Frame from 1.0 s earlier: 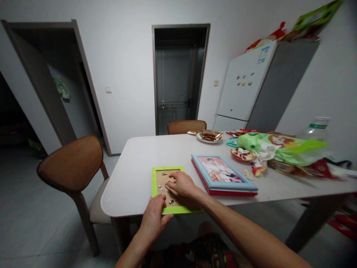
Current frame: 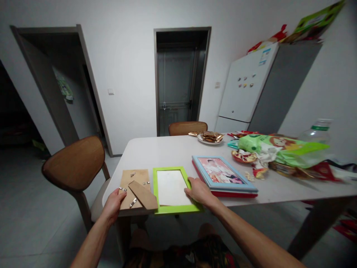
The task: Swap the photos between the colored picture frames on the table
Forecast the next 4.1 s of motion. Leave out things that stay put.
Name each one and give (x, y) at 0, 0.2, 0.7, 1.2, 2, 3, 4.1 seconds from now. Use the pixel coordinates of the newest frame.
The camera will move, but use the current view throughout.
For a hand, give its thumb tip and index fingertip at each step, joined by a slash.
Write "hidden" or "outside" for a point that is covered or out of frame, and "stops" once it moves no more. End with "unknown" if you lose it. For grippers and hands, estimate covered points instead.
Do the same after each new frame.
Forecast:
lime green picture frame: (173, 190) (174, 189) (176, 183) (175, 190) stops
photo of woman in yellow dress: (172, 188) (173, 187) (171, 178) (148, 187) (151, 187) (179, 186) (171, 187)
left hand: (130, 193)/(130, 191) (128, 193)/(127, 187) (181, 194)/(180, 177) (134, 194)/(133, 184) (153, 206)/(152, 190) (165, 198)/(162, 188) (169, 206)/(170, 200)
right hand: (187, 187)/(188, 179) (189, 186)/(190, 177) (181, 174)/(184, 162) (188, 185)/(188, 179) (162, 185)/(160, 173) (188, 181)/(181, 176) (179, 180)/(182, 178)

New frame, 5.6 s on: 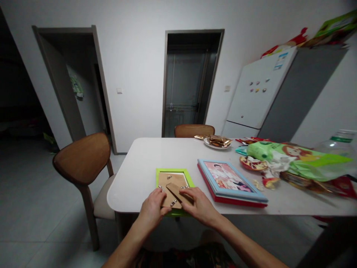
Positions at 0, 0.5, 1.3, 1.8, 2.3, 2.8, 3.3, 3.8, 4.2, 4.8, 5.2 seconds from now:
left hand: (168, 209)/(168, 196) (175, 208)/(174, 205) (176, 216)/(174, 203) (176, 216)/(174, 197) (176, 216)/(174, 197) (175, 218)/(174, 201) (175, 219)/(174, 202) (174, 223)/(172, 202) (180, 222)/(183, 208) (174, 220)/(172, 207) (174, 218)/(172, 201)
right hand: (184, 203)/(178, 193) (187, 201)/(182, 195) (188, 186)/(188, 190) (180, 206)/(176, 205) (180, 205)/(174, 200) (167, 196)/(166, 194) (172, 178)/(170, 179) (172, 173)/(173, 174) (183, 172)/(181, 172) (180, 213)/(177, 211) (178, 223)/(175, 211)

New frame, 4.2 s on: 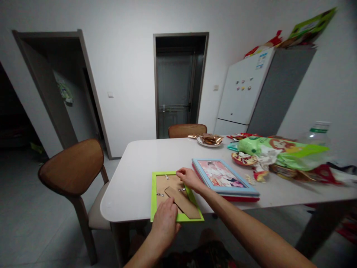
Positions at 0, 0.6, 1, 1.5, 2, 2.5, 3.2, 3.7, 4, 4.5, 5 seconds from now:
lime green picture frame: (173, 196) (172, 194) (172, 194) (172, 194) (189, 168) (226, 167) (207, 165) (168, 155) (167, 155) (176, 158) (176, 158)
brown backing board with stand: (172, 194) (172, 192) (172, 193) (173, 192) (183, 163) hidden hidden hidden hidden hidden hidden
photo of woman in yellow dress: hidden hidden hidden hidden hidden (226, 167) (206, 165) (168, 154) (167, 155) (175, 157) (175, 157)
light blue picture frame with photo: (221, 176) (221, 176) (221, 176) (221, 176) (221, 176) (221, 176) (205, 180) (169, 167) (168, 167) (171, 156) (171, 156)
red picture frame: (232, 199) (232, 199) (232, 199) (232, 199) (232, 199) (232, 199) (205, 186) (170, 171) stops
left hand: (177, 226)/(179, 211) (171, 224)/(168, 212) (171, 223)/(168, 205) (169, 222)/(172, 205) (194, 186)/(187, 181) (215, 179)/(209, 170) (198, 181)/(195, 172) (159, 169)/(160, 161) (158, 171)/(156, 163) (176, 145)/(165, 126) (173, 149)/(169, 143)
right hand: (178, 173)/(176, 174) (176, 217)/(173, 215) (175, 228)/(171, 215) (192, 200)/(186, 191) (190, 184)/(181, 181) (241, 162)/(239, 160) (224, 173)/(220, 173) (181, 159)/(177, 158) (183, 158)/(181, 156) (176, 145)/(179, 123) (176, 147)/(171, 142)

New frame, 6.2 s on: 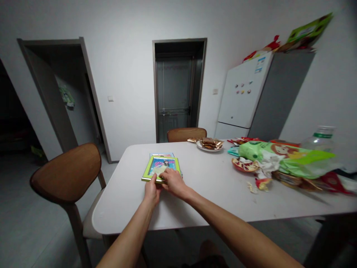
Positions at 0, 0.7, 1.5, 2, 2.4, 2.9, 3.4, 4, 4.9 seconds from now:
lime green picture frame: (162, 168) (174, 209) (173, 213) stops
left hand: (158, 173)/(161, 174) (190, 245)/(198, 220) (168, 242)/(163, 216) (159, 222)/(154, 202) (154, 220)/(154, 202) (154, 219)/(154, 202) (153, 222)/(154, 202) stops
right hand: (163, 184)/(160, 178) (190, 200)/(184, 193) (188, 207)/(185, 196) (186, 202)/(182, 200) (166, 206)/(164, 202) (157, 210)/(158, 210) (167, 192)/(166, 195) (167, 194)/(165, 190) (175, 223)/(170, 208)

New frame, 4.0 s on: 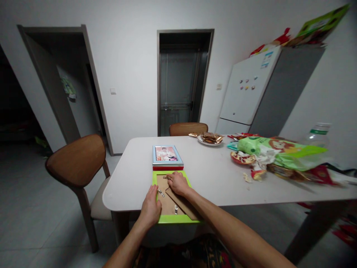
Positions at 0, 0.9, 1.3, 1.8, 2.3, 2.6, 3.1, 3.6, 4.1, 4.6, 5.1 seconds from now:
lime green picture frame: (174, 196) (174, 195) (176, 196) (176, 194) (177, 194) (179, 192) (180, 191) (181, 194) stops
brown backing board with stand: (173, 194) (174, 194) (175, 189) (141, 190) (136, 192) stops
photo of woman in yellow dress: hidden hidden hidden (175, 193) (177, 193) (178, 189) (162, 184) (154, 190) (159, 191) (160, 191) (157, 172)
left hand: (157, 203)/(158, 186) (159, 202)/(160, 186) (163, 193)/(160, 181) (133, 188)/(135, 185) (127, 189)/(123, 181) (160, 194)/(157, 180) (162, 190)/(164, 175) (142, 200)/(139, 189) (141, 201)/(140, 191) (153, 215)/(160, 196) (151, 179)/(153, 176)
right hand: (169, 180)/(168, 177) (177, 203)/(172, 191) (178, 194)/(172, 184) (190, 189)/(190, 182) (194, 189)/(192, 178) (193, 187)/(193, 173) (192, 183)/(193, 171) (197, 186)/(197, 179) (197, 187)/(197, 181) (173, 191)/(169, 180) (169, 179)/(167, 181)

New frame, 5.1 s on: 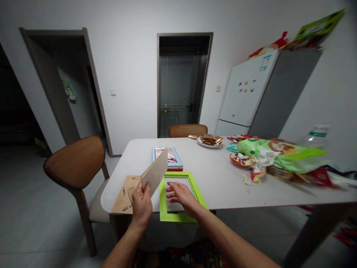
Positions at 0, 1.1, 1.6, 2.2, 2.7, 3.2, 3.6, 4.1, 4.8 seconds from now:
brown backing board with stand: (130, 194) (130, 194) (130, 194) (130, 194) (130, 194) (133, 193) (157, 189) (179, 194) (179, 193)
photo of woman in yellow dress: (155, 174) (182, 191) (180, 192) (179, 193) (178, 193) (177, 187) (177, 187) hidden hidden
left hand: (149, 182)/(152, 179) (175, 217)/(170, 197) (178, 227)/(173, 204) (180, 226)/(175, 206) (175, 225)/(173, 203) (124, 213)/(125, 199) (154, 209)/(154, 194) (176, 211)/(176, 211) (180, 227)/(174, 205)
right hand: (168, 181)/(166, 183) (191, 184)/(185, 184) (188, 185)/(191, 186) (187, 189)/(189, 184) (186, 185)/(185, 181) (134, 217)/(137, 198) (175, 204)/(166, 188) (197, 208)/(187, 199) (191, 191)/(190, 189)

